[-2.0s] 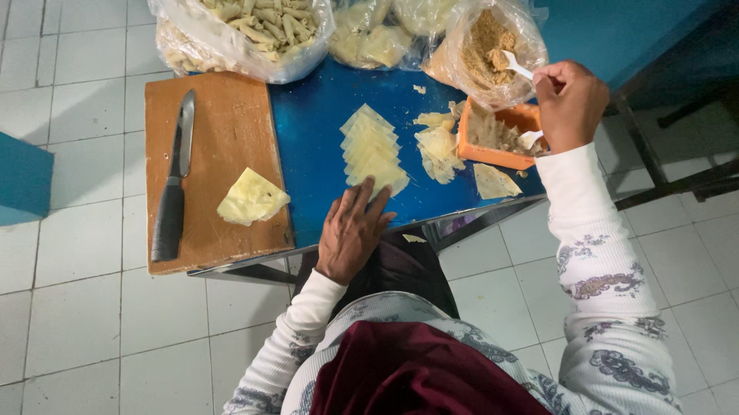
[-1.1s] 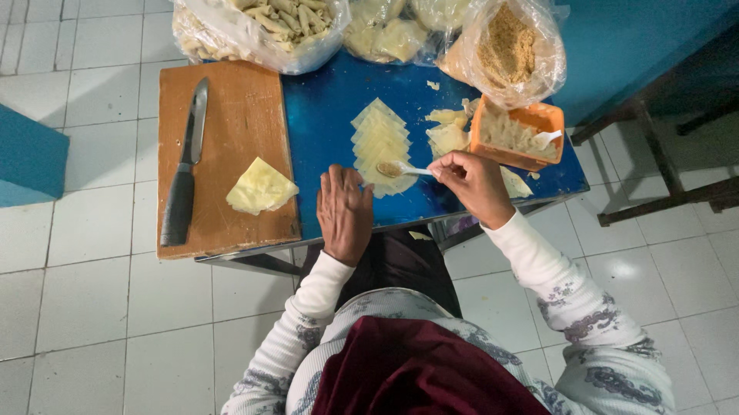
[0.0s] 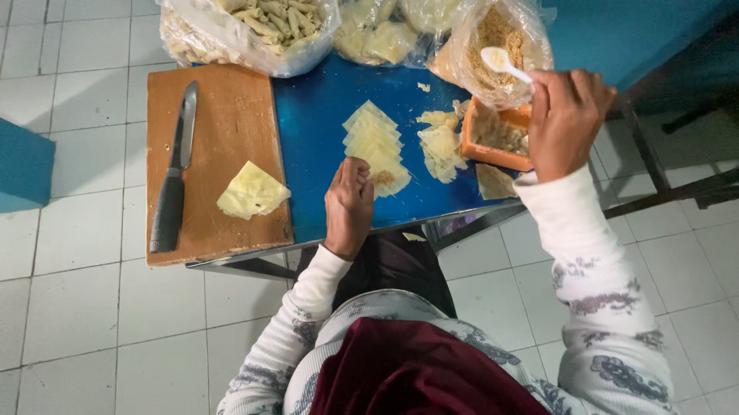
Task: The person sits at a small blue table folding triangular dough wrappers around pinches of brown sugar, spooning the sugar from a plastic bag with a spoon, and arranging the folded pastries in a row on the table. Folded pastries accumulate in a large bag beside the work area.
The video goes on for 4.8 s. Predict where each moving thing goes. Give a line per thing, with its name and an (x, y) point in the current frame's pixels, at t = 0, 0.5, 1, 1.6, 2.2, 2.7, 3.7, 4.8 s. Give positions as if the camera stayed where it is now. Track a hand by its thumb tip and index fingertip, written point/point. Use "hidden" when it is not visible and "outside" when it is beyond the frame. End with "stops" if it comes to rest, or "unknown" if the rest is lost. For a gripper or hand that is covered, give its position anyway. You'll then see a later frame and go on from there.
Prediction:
pale yellow dough wrapper: (382, 178) (385, 179) (385, 180) (383, 184) (382, 177) (381, 177) (374, 155) hidden
left hand: (367, 180)/(364, 169) (385, 201)/(372, 173) (386, 202)/(376, 168) (388, 204)/(376, 175) (374, 171)/(374, 169) (377, 176)/(375, 172) (377, 194)/(376, 170) (392, 199)/(388, 172)
right hand: (536, 84)/(531, 78) (415, 180)/(414, 169) (406, 181)/(409, 168) (401, 187)/(391, 175) (390, 172)/(388, 166) (388, 178)/(388, 169) (395, 159)/(374, 134) (496, 17)/(489, 15)

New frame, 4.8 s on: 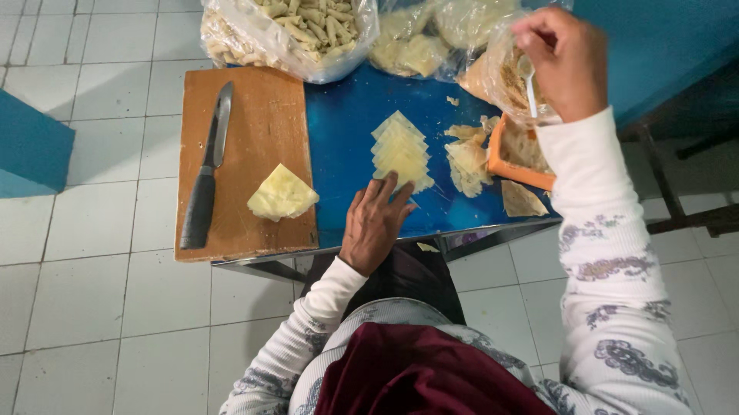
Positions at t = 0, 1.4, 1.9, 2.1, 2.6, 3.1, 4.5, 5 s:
white plastic sugar spoon: (529, 83) (534, 92) (521, 103) (446, 143) (417, 177) (418, 178) (531, 91) (531, 91)
left hand: (411, 209)/(409, 182) (403, 206)/(403, 183) (387, 191)/(371, 176) (385, 189)/(372, 178) (382, 186)/(375, 183) (384, 184)/(382, 177) (402, 201)/(395, 174) (395, 182)/(393, 175)
right hand: (528, 36)/(522, 34) (551, 107)/(547, 97) (547, 124)/(535, 115) (484, 163)/(468, 155) (451, 189)/(440, 178) (464, 193)/(447, 181) (421, 190)/(414, 170) (413, 170)/(415, 166)

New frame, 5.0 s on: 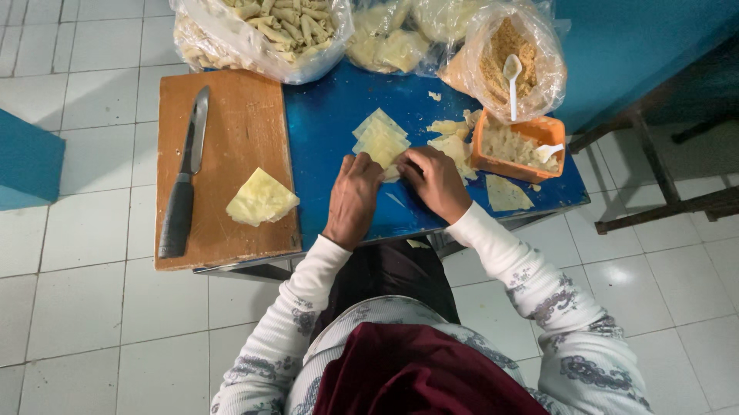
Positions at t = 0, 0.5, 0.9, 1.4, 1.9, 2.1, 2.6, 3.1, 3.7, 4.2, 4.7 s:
white plastic sugar spoon: (513, 83) (513, 83) (513, 83) (513, 83) (513, 83) (513, 83) (513, 83) (512, 82) (512, 81) (528, 101) (534, 89)
pale yellow dough wrapper: (390, 173) (386, 178) (386, 173) (386, 170) (381, 161) (382, 149) (376, 139) hidden hidden hidden hidden
left hand: (383, 180)/(380, 173) (383, 183)/(380, 175) (381, 173)/(379, 168) (379, 166)/(378, 162) (381, 194)/(376, 173) (389, 200)/(385, 169) (397, 203)/(390, 172) (399, 204)/(398, 175) (397, 204)/(396, 178) (395, 205)/(395, 178) (375, 191)/(365, 170)
right hand: (401, 167)/(402, 163) (396, 179)/(393, 169) (393, 172)/(395, 163) (394, 171)/(392, 163) (401, 172)/(384, 149) (402, 153)/(377, 129) (385, 153)/(368, 129) outside (518, 111)/(529, 85) (549, 119)/(545, 109) (558, 109)/(553, 98)

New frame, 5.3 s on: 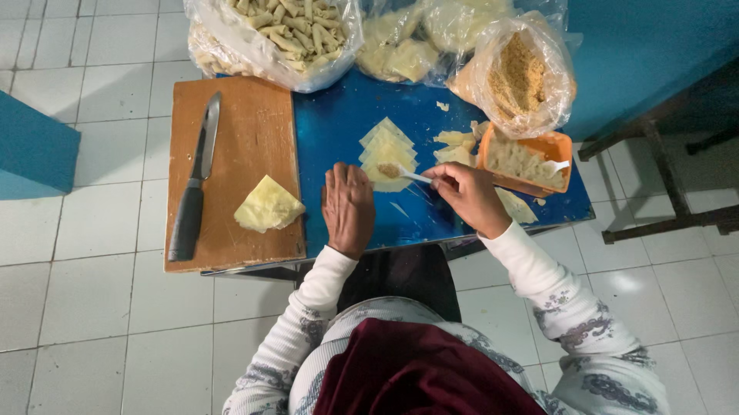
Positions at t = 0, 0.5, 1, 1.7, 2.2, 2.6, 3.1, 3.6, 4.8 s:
white plastic sugar spoon: (405, 173) (404, 174) (521, 123) (522, 94) stops
left hand: (365, 182)/(359, 178) (362, 176)/(361, 173) (370, 182)/(364, 166) (376, 185)/(370, 164) (380, 179)/(377, 159) (392, 195)/(385, 171) (380, 160)/(380, 162) (387, 167)/(383, 166) (385, 168)/(383, 154)
right hand: (435, 182)/(427, 173) (441, 182)/(428, 171) (540, 140)/(532, 127) (417, 177)/(420, 172) (410, 178)/(406, 168) (406, 177)/(407, 172) (400, 166)/(397, 161) (398, 174)/(399, 163) (407, 164)/(397, 153)

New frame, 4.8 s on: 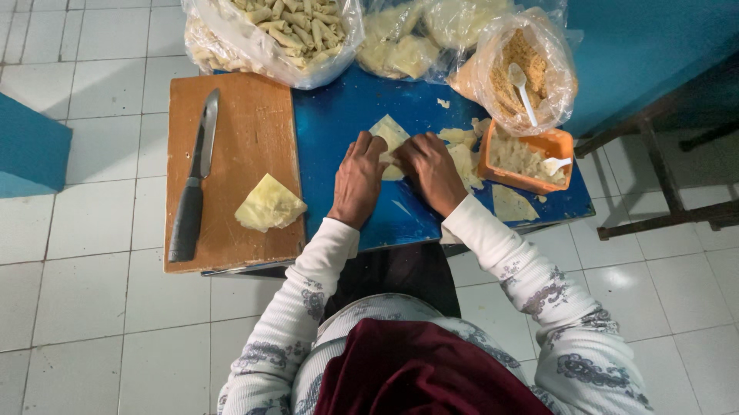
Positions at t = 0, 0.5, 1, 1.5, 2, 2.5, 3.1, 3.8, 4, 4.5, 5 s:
white plastic sugar spoon: (523, 91) (523, 91) (523, 91) (523, 91) (523, 91) (530, 88) (535, 103) (494, 112) (419, 140) (408, 164) (423, 160)
pale yellow dough wrapper: (389, 158) (388, 152) (384, 146) (390, 86) hidden hidden hidden hidden hidden hidden hidden
left hand: (384, 165)/(383, 151) (376, 162)/(380, 148) (377, 188)/(385, 164) (376, 193)/(386, 161) (372, 193)/(384, 164) (377, 190)/(384, 163) (374, 190)/(382, 163) (373, 178)/(360, 164) (373, 173)/(359, 164) (373, 172)/(365, 167) (371, 168)/(368, 166)
right hand: (407, 162)/(397, 151) (408, 161)/(397, 145) (391, 151)/(379, 132) (398, 78)/(388, 66) (546, 77)/(548, 74) (547, 113)/(552, 97) (557, 120)/(554, 111) (523, 130)/(515, 118) (454, 151)/(444, 145) (440, 170)/(434, 165) (456, 168)/(452, 162)

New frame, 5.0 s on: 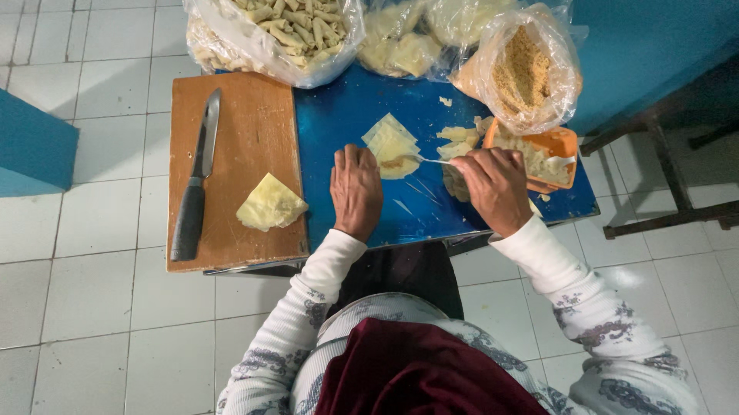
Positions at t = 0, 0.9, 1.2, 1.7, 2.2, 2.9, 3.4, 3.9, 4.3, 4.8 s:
white plastic sugar spoon: (425, 159) (525, 93) stops
pale yellow dough wrapper: (394, 159) (394, 160) (395, 162) (395, 166) (395, 167) (394, 163) (392, 157) (390, 155) (386, 149) (385, 137)
left hand: (373, 167)/(370, 165) (376, 160)/(374, 151) (376, 161)/(377, 151) (381, 166)/(381, 149) (393, 179)/(388, 162) (387, 167)/(388, 157) (382, 154)/(383, 154) (387, 160)/(385, 148) (381, 163)/(375, 145) (378, 182)/(384, 158)
right hand: (459, 167)/(454, 161) (417, 166)/(420, 155) (419, 167)/(420, 157) (418, 169)/(407, 157) (410, 162)/(406, 157) (401, 164)/(401, 152) (397, 156)/(399, 150) (397, 154)/(398, 146) (408, 159)/(393, 141) (398, 142)/(379, 117)

